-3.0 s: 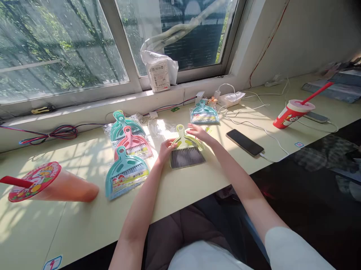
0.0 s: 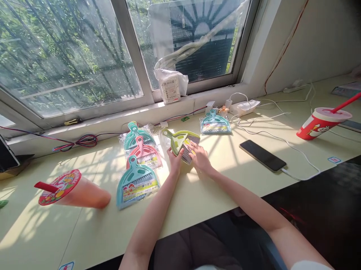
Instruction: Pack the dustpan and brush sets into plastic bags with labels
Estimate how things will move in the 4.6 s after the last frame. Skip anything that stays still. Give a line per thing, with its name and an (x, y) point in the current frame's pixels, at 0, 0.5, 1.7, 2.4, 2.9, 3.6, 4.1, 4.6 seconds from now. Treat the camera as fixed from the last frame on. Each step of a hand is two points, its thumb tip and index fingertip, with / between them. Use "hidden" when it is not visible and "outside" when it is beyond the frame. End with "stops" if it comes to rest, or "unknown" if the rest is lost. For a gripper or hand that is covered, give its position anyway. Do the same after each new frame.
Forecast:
light green dustpan: (183, 144) (184, 144) (186, 145) (187, 144) (187, 144) (197, 139) (203, 137) (206, 138)
light green brush with gray bristles: (183, 146) (184, 147) (185, 145) (186, 144) (187, 144) (196, 139) (202, 137) (205, 138)
colorful paper label: (188, 147) (191, 146) (192, 149) (193, 149) (194, 149) (201, 143) (206, 141) (210, 141)
clear plastic bag: (165, 143) (165, 143) (165, 143) (165, 143) (165, 143) (165, 143) (168, 150) (175, 150)
left hand: (182, 148)/(174, 147) (182, 149)/(173, 147) (186, 151)/(175, 146) (187, 152)/(176, 146) (185, 152)/(176, 147) (185, 154)/(181, 143) (178, 155)/(182, 152) (184, 155)/(186, 146)
right hand: (190, 153)/(186, 144) (194, 148)/(194, 142) (199, 144)/(204, 139) (195, 150)/(195, 142) (195, 150)/(196, 141) (203, 145)/(206, 140) (208, 142)/(211, 139) (211, 143)/(213, 139)

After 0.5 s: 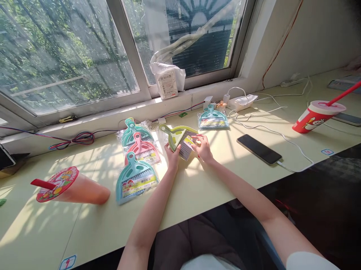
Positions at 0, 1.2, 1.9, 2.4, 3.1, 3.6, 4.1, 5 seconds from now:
light green dustpan: (182, 140) (184, 140) (185, 139) (185, 140) (195, 134) (200, 132) (204, 133) (201, 144)
light green brush with gray bristles: (182, 143) (183, 141) (184, 140) (185, 140) (194, 134) (200, 132) (203, 133) (201, 143)
colorful paper label: (189, 142) (190, 144) (191, 144) (191, 144) (198, 138) (204, 136) (208, 136) (209, 143)
clear plastic bag: (162, 139) (162, 139) (162, 139) (162, 139) (162, 139) (165, 144) (172, 143) (166, 139)
left hand: (180, 144)/(171, 143) (184, 147)/(173, 142) (185, 147)/(174, 142) (183, 147)/(174, 143) (183, 149)/(179, 139) (176, 151)/(180, 147) (182, 150)/(184, 142) (175, 150)/(177, 148)
right hand: (192, 144)/(191, 137) (197, 139)/(202, 135) (193, 145)/(193, 137) (193, 145)/(194, 137) (201, 140)/(204, 136) (206, 138)/(208, 134) (209, 138)/(211, 135) (211, 144)/(211, 136)

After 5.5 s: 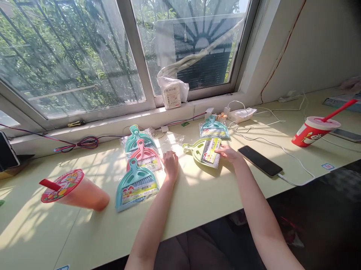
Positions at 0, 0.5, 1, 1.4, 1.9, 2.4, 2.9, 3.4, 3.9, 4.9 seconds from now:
light green dustpan: (205, 151) (196, 151) (194, 145) (187, 152) (190, 148) (189, 146) (190, 149) (192, 149) (188, 148) (184, 147)
light green brush with gray bristles: (205, 151) (196, 151) (194, 145) (187, 152) (190, 148) (189, 146) (190, 149) (192, 149) (188, 148) (184, 147)
colorful paper label: (213, 151) (204, 152) (199, 148) (194, 154) (196, 150) (195, 150) (194, 155) (196, 156) (193, 153) (187, 150)
clear plastic bag: (171, 145) (176, 142) (177, 131) (178, 138) (182, 139) (184, 142) (189, 147) (191, 148) (187, 146) (183, 147)
left hand: (174, 155)/(177, 154) (175, 153)/(177, 151) (171, 150)/(151, 147) (175, 149)/(179, 146) (178, 149)/(183, 146) (182, 151)/(184, 146) (190, 159)/(184, 147) (192, 160)/(187, 148) (190, 158)/(185, 146) (184, 156)/(182, 152)
right hand: (214, 151)/(213, 146) (206, 152)/(205, 144) (201, 150)/(202, 145) (196, 154)/(196, 149) (197, 152)/(198, 147) (197, 151)/(198, 146) (201, 146)/(201, 146) (202, 147)/(202, 147) (198, 151)/(199, 146) (195, 152)/(195, 154)

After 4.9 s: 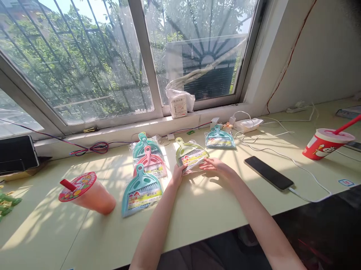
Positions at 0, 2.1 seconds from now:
light green dustpan: (190, 155) (196, 152)
light green brush with gray bristles: (190, 155) (196, 152)
clear plastic bag: (190, 154) (197, 151)
right hand: (201, 160)/(200, 162) (208, 156)/(208, 150)

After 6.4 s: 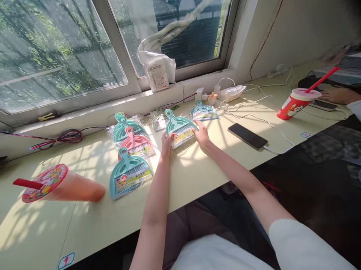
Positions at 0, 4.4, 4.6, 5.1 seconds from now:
teal dustpan: (180, 129) (181, 142) (176, 138) (178, 142)
teal brush with blue bristles: (181, 130) (180, 140) (194, 129) (217, 146)
colorful paper label: (183, 136) (213, 131) stops
clear plastic bag: (180, 128) (101, 153) stops
left hand: (171, 129)/(172, 129) (168, 135)/(171, 140) (165, 136)/(166, 141) unknown
right hand: (191, 128)/(191, 120) (176, 132)/(180, 133) (185, 123)/(189, 123) (213, 138)/(215, 132)

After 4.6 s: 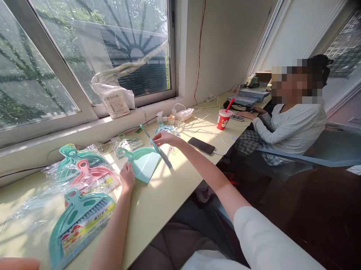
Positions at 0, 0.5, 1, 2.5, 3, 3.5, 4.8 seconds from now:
teal dustpan: (143, 162) (147, 165) (151, 168) (154, 171) (153, 173) (147, 160) (140, 156)
teal brush with blue bristles: (159, 150) (183, 161) (183, 159) (154, 173) (153, 175) (148, 163) (141, 156)
colorful paper label: (173, 150) (173, 150) (173, 150) (173, 150) (173, 150) (176, 148) (147, 156)
right hand: (149, 147)/(153, 146) (178, 154)/(179, 149) (181, 150)/(184, 148) unknown

